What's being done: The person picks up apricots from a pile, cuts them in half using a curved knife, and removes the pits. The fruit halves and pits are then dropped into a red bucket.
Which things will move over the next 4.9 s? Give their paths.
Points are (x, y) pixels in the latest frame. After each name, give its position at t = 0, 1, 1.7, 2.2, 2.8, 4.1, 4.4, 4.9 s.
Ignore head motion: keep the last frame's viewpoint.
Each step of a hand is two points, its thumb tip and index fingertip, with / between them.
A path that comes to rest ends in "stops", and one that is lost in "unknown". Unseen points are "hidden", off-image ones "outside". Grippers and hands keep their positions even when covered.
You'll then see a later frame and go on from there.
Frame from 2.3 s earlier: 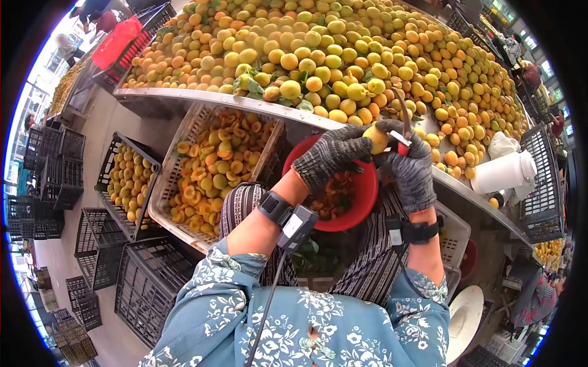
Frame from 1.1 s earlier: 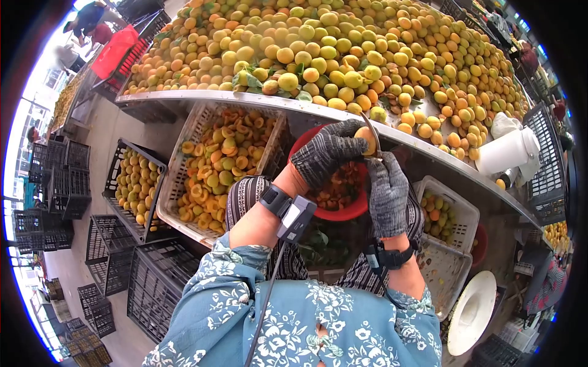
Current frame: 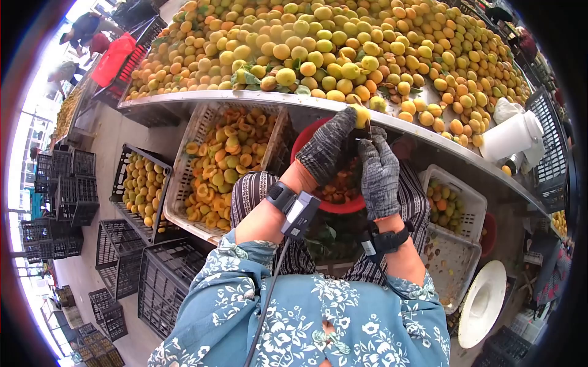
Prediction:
curved knife with red handle: (369, 134) (370, 136) (368, 136) (369, 135) hidden hidden (393, 152) (395, 144)
yellow-orange apricot: (359, 117) (361, 127) (361, 128) (365, 130) (356, 124) (365, 135) (344, 121) (377, 142)
left hand: (347, 113)/(361, 116) (359, 123)/(366, 123) (357, 120)/(365, 117) (357, 121)/(369, 127) (354, 109)/(364, 118) (368, 127)/(373, 135) (341, 108)/(349, 127) (370, 134)/(381, 137)
right hand: (364, 143)/(362, 130) (364, 146)/(359, 142) (360, 146)/(357, 135) (364, 148)/(365, 140) (360, 150)/(354, 144) (360, 147)/(343, 141) (375, 160)/(381, 154) (375, 149)/(369, 134)

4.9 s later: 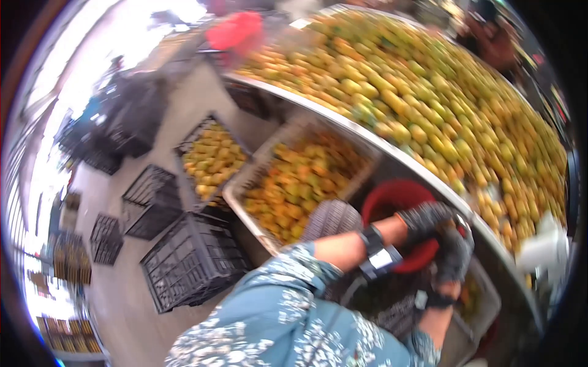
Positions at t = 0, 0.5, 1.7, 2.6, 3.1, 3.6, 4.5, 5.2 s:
curved knife with red handle: (465, 229) (481, 238) (505, 222) (500, 222) (496, 219) (489, 228) (452, 217) (455, 221)
yellow-orange apricot: (455, 223) (462, 232) (450, 241) (443, 246) (443, 246) (443, 243) (437, 223) (441, 226)
left hand: (455, 215)/(461, 221) (447, 239)/(459, 228) (452, 256)/(457, 246) (445, 261)/(450, 252) (443, 260)/(448, 251) (442, 261)/(450, 247) (441, 236)/(442, 225) (441, 239)/(449, 226)
right hand: (450, 227)/(449, 213) (467, 244)/(464, 223) (490, 210)/(489, 202) (491, 213)/(484, 209) (489, 209)/(478, 205) (491, 216)/(484, 217) (440, 223)/(445, 216) (446, 224)/(449, 217)

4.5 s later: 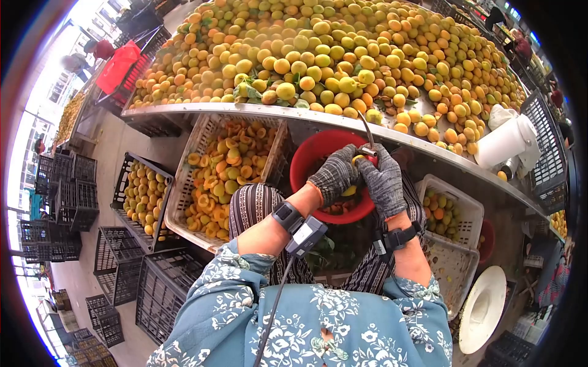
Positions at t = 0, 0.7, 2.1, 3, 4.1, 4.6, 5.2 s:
curved knife with red handle: (369, 149) (376, 150) (430, 136) (414, 121) (372, 137) (366, 111) (349, 87)
yellow-orange apricot: (356, 161) (362, 162) (363, 161) (365, 167) (341, 147) (338, 145) (307, 130)
left hand: (368, 172)/(364, 161) (368, 175)/(372, 159) (372, 175)/(372, 158) (377, 182)/(386, 162) (350, 156)/(337, 149) (353, 152)/(346, 145) (302, 107)/(313, 111)
right hand: (358, 160)/(362, 150) (366, 158)/(369, 149) (406, 139)/(404, 131) (392, 118)/(389, 115) (356, 141)/(357, 139) (350, 121)/(352, 121) (276, 63)/(278, 59)

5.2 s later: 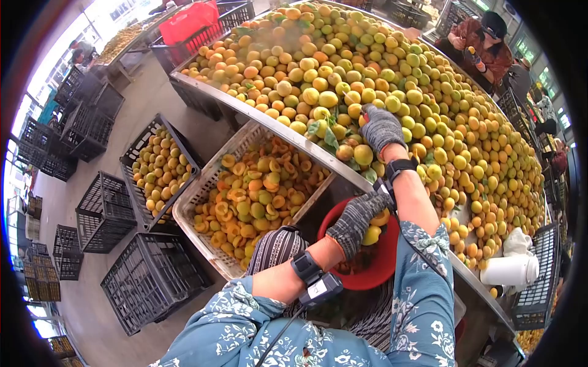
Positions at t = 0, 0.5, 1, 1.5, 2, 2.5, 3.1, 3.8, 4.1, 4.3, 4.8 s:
curved knife with red handle: (431, 199) (431, 176) (429, 270) (431, 287) (392, 356) outside outside outside (409, 362) (407, 355) (401, 343)
yellow-orange apricot: (378, 220) (367, 205) hidden hidden hidden hidden hidden hidden hidden hidden hidden
yellow apricot with orange blush: (366, 120) (404, 186) (399, 270) (384, 271) (388, 322) (383, 346) (384, 355) (386, 338) (390, 329) (391, 318) (387, 325)
left hand: (384, 196)/(390, 203) (370, 187)/(375, 188) (334, 193)/(329, 175) (389, 304)/(398, 263) (384, 358)/(409, 315) outside/(403, 350) outside/(405, 356) (388, 358)/(393, 349) (389, 342)/(400, 335) (389, 335)/(393, 321) (389, 339)/(391, 327)
right hand: (367, 119)/(369, 115) (412, 195)/(411, 174) (397, 286)/(411, 260) (404, 295)/(416, 277) (382, 366)/(379, 351) outside/(412, 365) outside outside/(402, 356) outside/(404, 345) outside/(401, 354) (402, 349)/(382, 360)

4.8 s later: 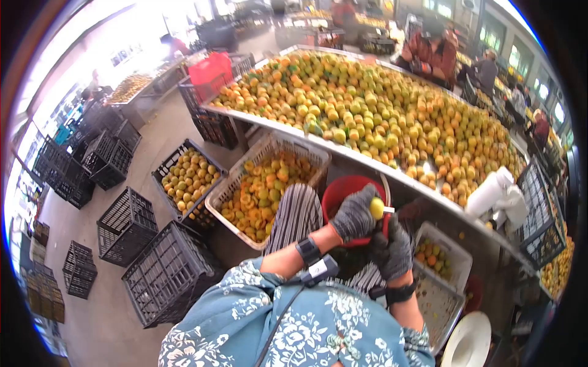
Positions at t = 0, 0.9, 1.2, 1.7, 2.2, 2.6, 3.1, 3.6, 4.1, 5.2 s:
curved knife with red handle: (388, 207) (397, 216) (392, 221) (389, 221) (383, 221) (383, 215) (384, 212) (385, 211) (380, 213) (388, 206)
yellow apricot with orange blush: (376, 208) (371, 197) (371, 194) (373, 193) (374, 193) (377, 202) (381, 202) (380, 197) (371, 190) (383, 197)
left hand: (380, 213)/(375, 199) (374, 201)/(381, 188) (367, 192)/(381, 181) (368, 192)/(382, 182) (375, 196)/(384, 182) (383, 206)/(383, 195) (385, 198)/(388, 196) (377, 190)/(386, 195) (373, 187)/(378, 181) (384, 195)/(387, 194)
right hand: (394, 218)/(382, 229) (401, 223)/(393, 220) (395, 228)/(387, 224) (391, 227)/(383, 224) (383, 230)/(380, 224) (381, 225)/(380, 219) (381, 221)/(382, 213) (381, 220)/(376, 217) (379, 225)/(374, 224) (386, 217)/(381, 213)

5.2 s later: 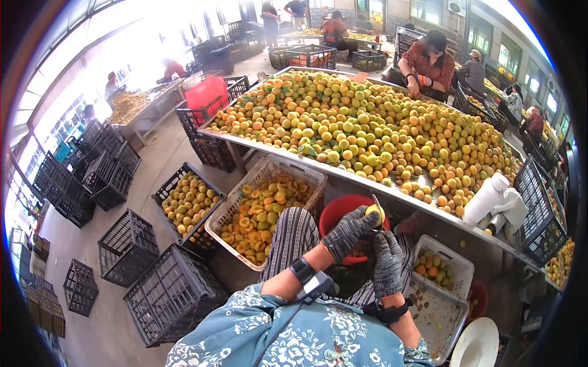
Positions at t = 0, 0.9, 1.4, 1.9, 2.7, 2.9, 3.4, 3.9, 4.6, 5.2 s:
curved knife with red handle: (380, 225) (375, 229) (374, 235) (375, 233) (372, 240) (374, 242) (375, 242) (364, 241) (366, 236) (394, 229)
yellow apricot with orange blush: (375, 216) (369, 221) (366, 223) (369, 221) (363, 220) (367, 221) (369, 227) (358, 226) (363, 227) (359, 230)
left hand: (376, 214)/(380, 213) (370, 210)/(372, 215) (368, 211)/(370, 216) (362, 205)/(368, 211) (366, 221)/(369, 211) (368, 221)/(375, 212) (371, 236)/(378, 216) (360, 213)/(364, 214) stops
right hand: (379, 235)/(374, 231) (374, 241)/(367, 238) (370, 243)/(365, 240) (374, 239)/(367, 238) (372, 246)/(369, 243) (372, 250)/(369, 247) (373, 251)/(372, 247) (366, 247)/(371, 242) (364, 242)/(357, 243) (382, 242)/(387, 230)

